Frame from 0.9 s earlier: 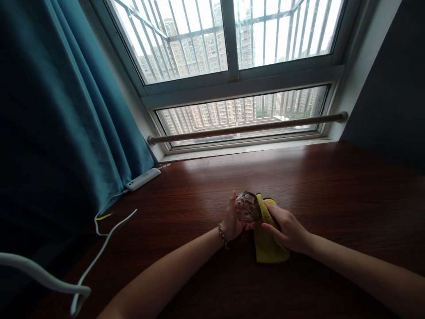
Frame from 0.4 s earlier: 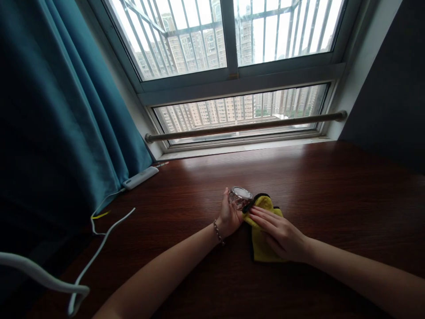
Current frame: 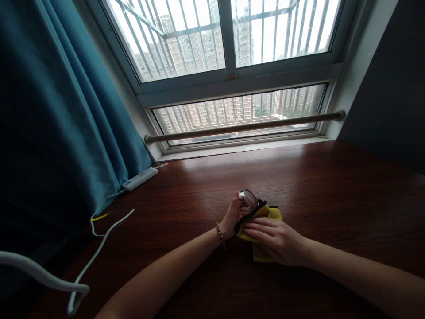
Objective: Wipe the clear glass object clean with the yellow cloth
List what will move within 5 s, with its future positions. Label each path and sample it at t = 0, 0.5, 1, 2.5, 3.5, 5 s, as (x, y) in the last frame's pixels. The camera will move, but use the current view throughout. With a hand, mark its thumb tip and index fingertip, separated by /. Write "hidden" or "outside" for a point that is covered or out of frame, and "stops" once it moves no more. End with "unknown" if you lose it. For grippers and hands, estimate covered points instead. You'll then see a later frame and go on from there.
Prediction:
yellow cloth with black trim: (264, 229) (286, 194) (321, 237) (310, 227) (316, 229) outside
right hand: (262, 244)/(245, 231) (304, 190)/(298, 181) (366, 213)/(361, 215) (325, 243)/(314, 233) (294, 249)/(296, 222) outside/(418, 213)

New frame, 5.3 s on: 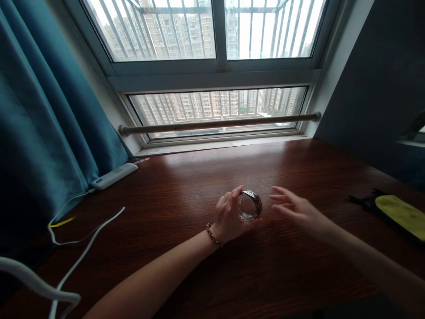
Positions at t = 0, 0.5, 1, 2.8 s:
clear glass ashtray: (250, 206) (252, 197) (248, 193) (354, 174)
left hand: (256, 222)/(244, 188) (256, 214)/(242, 186) (252, 207)/(242, 184) (252, 206)/(248, 193)
right hand: (278, 206)/(274, 190) (255, 199)/(251, 194) (255, 203)/(255, 186) (363, 175)/(364, 176)

